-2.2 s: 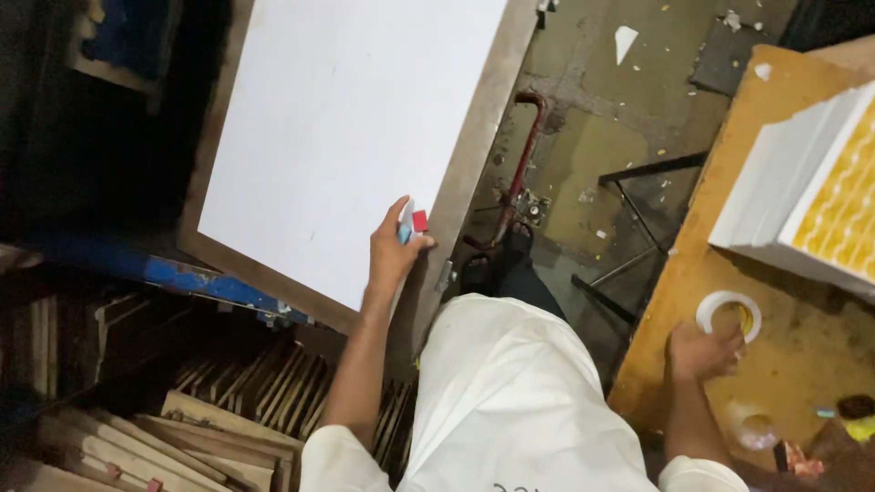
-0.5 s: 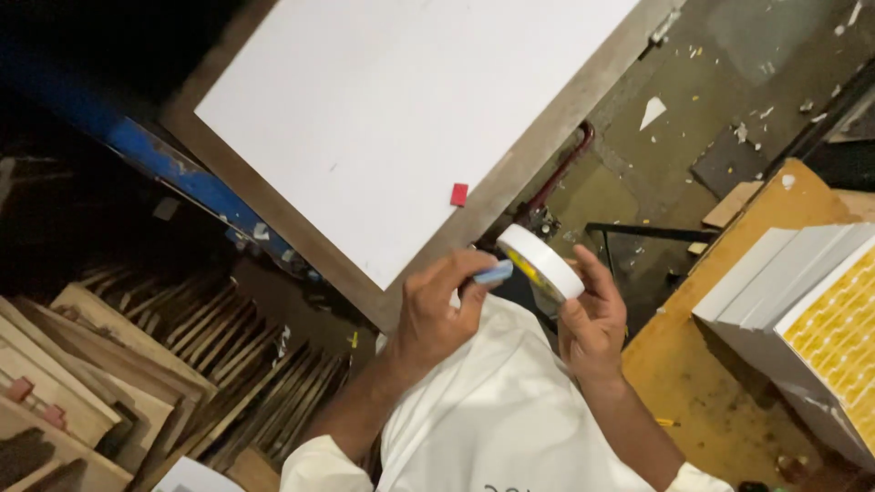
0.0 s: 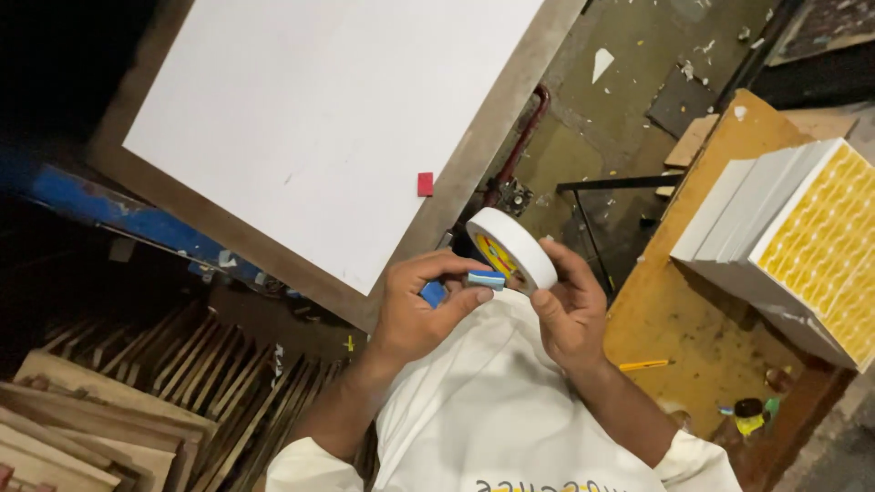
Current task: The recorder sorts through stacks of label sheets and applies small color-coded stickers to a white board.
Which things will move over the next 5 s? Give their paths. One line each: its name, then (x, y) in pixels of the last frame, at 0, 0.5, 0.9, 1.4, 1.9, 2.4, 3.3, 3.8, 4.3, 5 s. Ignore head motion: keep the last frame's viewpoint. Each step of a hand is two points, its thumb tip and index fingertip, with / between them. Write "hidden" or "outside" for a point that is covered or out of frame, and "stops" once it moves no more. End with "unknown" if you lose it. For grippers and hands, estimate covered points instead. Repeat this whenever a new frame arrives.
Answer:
white tape roll with yellow core: (511, 250) (496, 246) (481, 229) (488, 220) (478, 235) (485, 236) (478, 225) (483, 230) stops
light blue sticker block: (485, 279) (486, 239) (470, 218) (332, 226) (330, 207) (352, 212) (361, 194) (359, 194) (355, 203) (355, 203)
green and dark blue sticker block: (433, 292) (440, 285) hidden hidden hidden (328, 286) hidden hidden (301, 275) (312, 243)
left hand: (484, 291)/(483, 269) (484, 277)/(489, 254) (466, 265)/(459, 236) (373, 243)/(331, 228) (358, 247)/(328, 233) (364, 265)/(328, 247) (361, 252)/(340, 225) (371, 241)/(334, 226) (314, 267)/(299, 257) (319, 250)/(292, 236)
right hand: (534, 297)/(540, 246) (503, 275)/(527, 230) (475, 255)/(498, 209) (478, 242)/(489, 201) (477, 257)/(482, 220) stops

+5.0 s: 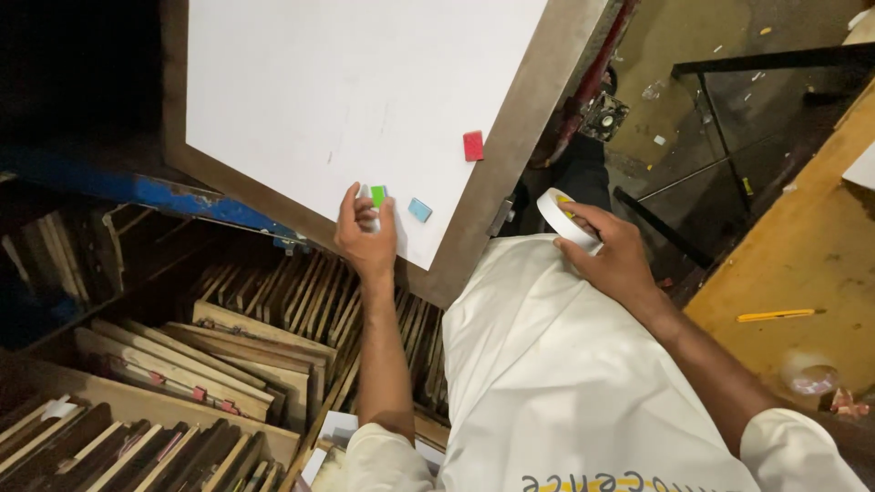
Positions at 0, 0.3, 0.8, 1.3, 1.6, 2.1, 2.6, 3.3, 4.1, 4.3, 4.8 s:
white tape roll with yellow core: (569, 220) (569, 220) (567, 219) (564, 219) (567, 220) (563, 218) (564, 215) (571, 216) (583, 225) (548, 246) (564, 247)
green and dark blue sticker block: (379, 195) (397, 190) (397, 193) (397, 192) (396, 203) (392, 190) (389, 190) (396, 184) (515, 185) (510, 183) (484, 190)
left hand: (385, 204)/(359, 185) (382, 199)/(379, 191) (393, 205)/(384, 184) (403, 198)/(384, 177) (386, 198)/(382, 206) (398, 198)/(384, 181) (385, 198)/(378, 175) (408, 191)/(388, 173) (504, 187)/(521, 161) (495, 179)/(516, 160) (470, 191)/(490, 169)
right hand: (558, 243)/(564, 202) (558, 242)/(565, 203) (557, 242)/(561, 203) (555, 240)/(559, 202) (557, 240)/(561, 200) (556, 238)/(560, 200) (555, 236)/(559, 197) (561, 237)/(567, 194) (607, 274)/(614, 224) (580, 282)/(582, 237) (563, 275)/(588, 235)

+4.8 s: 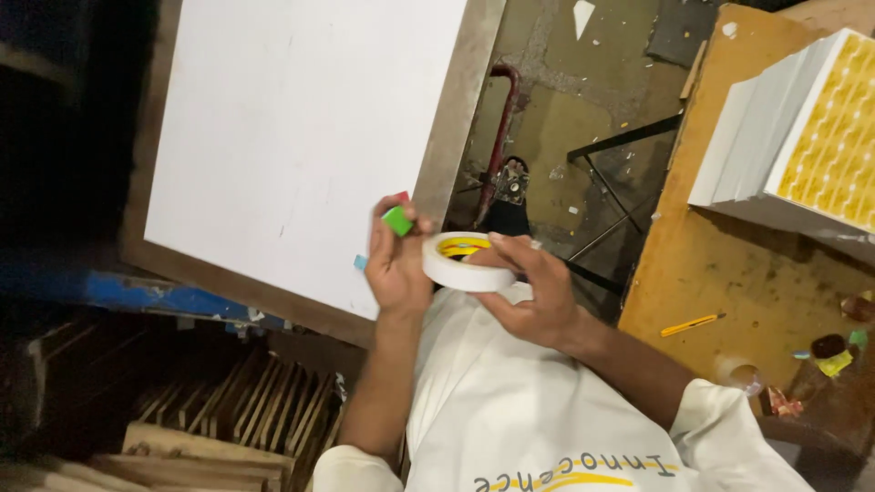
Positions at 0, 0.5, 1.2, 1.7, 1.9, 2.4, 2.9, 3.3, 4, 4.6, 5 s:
white tape roll with yellow core: (469, 261) (419, 263) (431, 276) (449, 275) (446, 280) (443, 282) (442, 282) (443, 284) (432, 265) (449, 261) (449, 270)
green and dark blue sticker block: (396, 220) (366, 221) (360, 227) (376, 254) (387, 257) (401, 266) (400, 263) (402, 263) (374, 283) (307, 246) (276, 206)
left hand: (383, 222)/(400, 201) (359, 223)/(378, 201) (361, 237)/(384, 203) (383, 263)/(403, 232) (398, 266)/(413, 235) (412, 277)/(422, 248) (411, 275)/(424, 245) (418, 275)/(425, 245) (395, 277)/(410, 265) (332, 237)/(333, 244) (310, 209)/(296, 188)
right hand: (473, 288)/(486, 247) (435, 296)/(442, 273) (440, 303)/(440, 271) (450, 302)/(461, 267) (448, 301)/(456, 277) (447, 277)/(450, 272) (442, 272)/(446, 267) (443, 268)/(448, 262) (426, 275)/(427, 257) (434, 273)/(432, 261) (433, 270)/(446, 242)

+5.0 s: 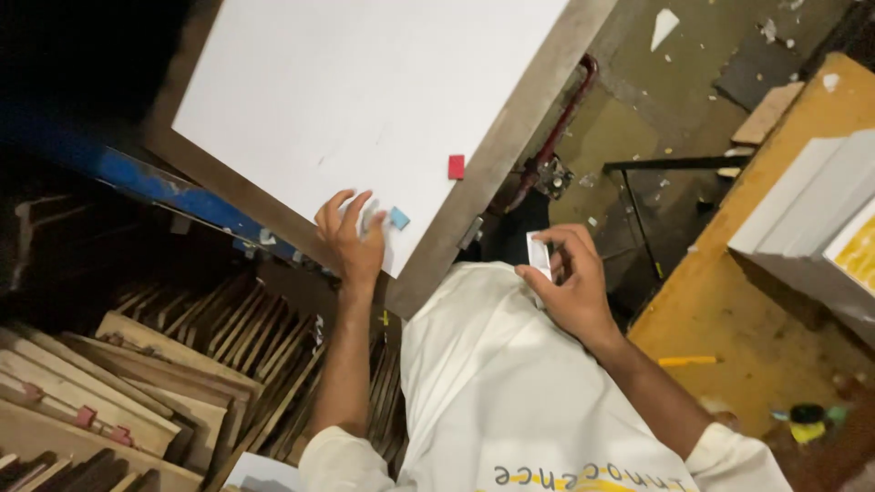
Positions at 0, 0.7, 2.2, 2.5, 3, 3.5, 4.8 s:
white tape roll with yellow core: (540, 267) (531, 267) (556, 232) (547, 242) (552, 253) (546, 266) (599, 253)
light blue sticker block: (399, 217) (463, 234) (529, 264) (531, 253) (529, 252) (534, 253) (350, 226)
left hand: (388, 218)/(377, 198) (449, 240)/(460, 210) (499, 279)/(503, 254) (515, 277)/(509, 242) (520, 272)/(519, 240) (532, 275)/(527, 242) (359, 238)/(354, 212)
right hand: (523, 269)/(537, 239) (518, 281)/(524, 265) (533, 286)/(540, 271) (542, 275)/(546, 263) (538, 272)/(540, 265) (539, 269)/(545, 261) (595, 260)/(615, 239)

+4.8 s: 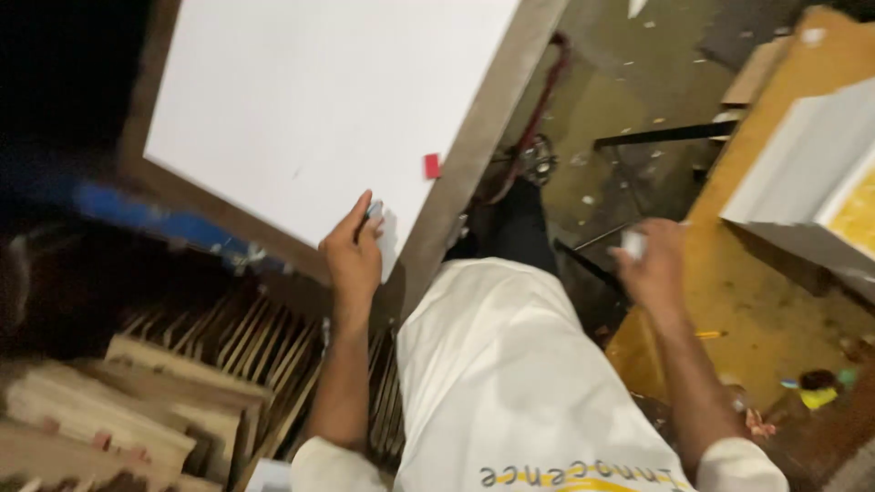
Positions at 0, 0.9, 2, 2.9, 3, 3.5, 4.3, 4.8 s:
white tape roll with yellow core: (633, 246) (705, 270) stops
light blue sticker block: (375, 209) (379, 220) (387, 231) (497, 269) (509, 272) (494, 269) stops
left hand: (376, 221)/(371, 194) (389, 228)/(368, 213) (402, 244)/(370, 218) (493, 286)/(470, 258) (504, 290)/(481, 263) (497, 282)/(475, 262) (495, 285)/(467, 268) (496, 286)/(472, 262)
right hand: (612, 252)/(636, 230) (630, 289)/(671, 268) (576, 276)/(595, 245) (543, 282)/(540, 243) (528, 299)/(520, 254) (500, 293)/(487, 267) (495, 297)/(496, 243) (500, 293)/(499, 242)

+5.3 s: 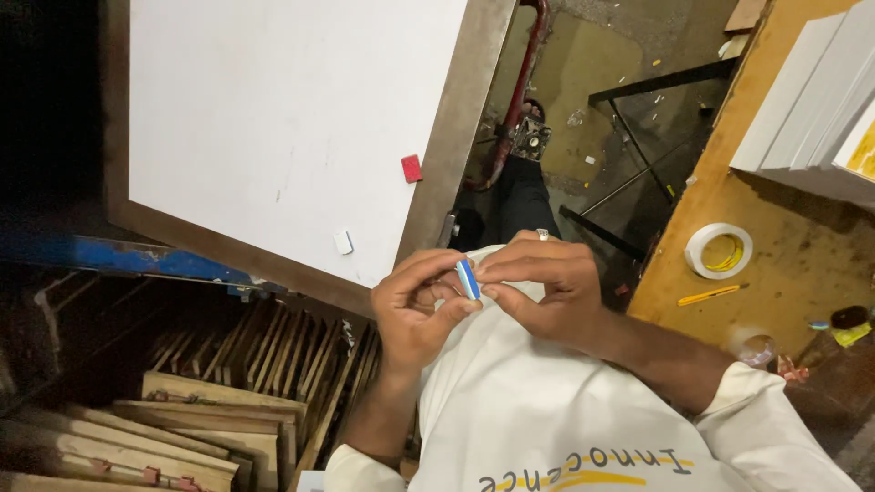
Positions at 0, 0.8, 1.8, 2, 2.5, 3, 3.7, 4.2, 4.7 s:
white tape roll with yellow core: (719, 251) (719, 251) (719, 251) (719, 251) (719, 251) (719, 251) (734, 236) (696, 236) (573, 230)
red and orange sticker block: (412, 168) (412, 168) (412, 168) (412, 168) (433, 141) (451, 209) (489, 250) (487, 251) (486, 264)
light blue sticker block: (468, 280) (485, 310) (445, 294) (437, 276) (297, 170) (289, 194) stops
left hand: (474, 299)/(459, 256) (501, 308)/(481, 273) (462, 270)/(479, 261) (457, 258)/(470, 251) (326, 177)/(299, 162) (447, 214)/(437, 185) (492, 266)/(493, 232) (496, 270)/(504, 235) (486, 278)/(505, 235)
right hand: (489, 287)/(482, 273) (505, 296)/(504, 284) (480, 288)/(479, 280) (472, 275)/(470, 267) (439, 145)/(423, 101) (464, 217)/(467, 168) (677, 236)/(748, 212) (678, 249)/(707, 222) (601, 248)/(604, 223)

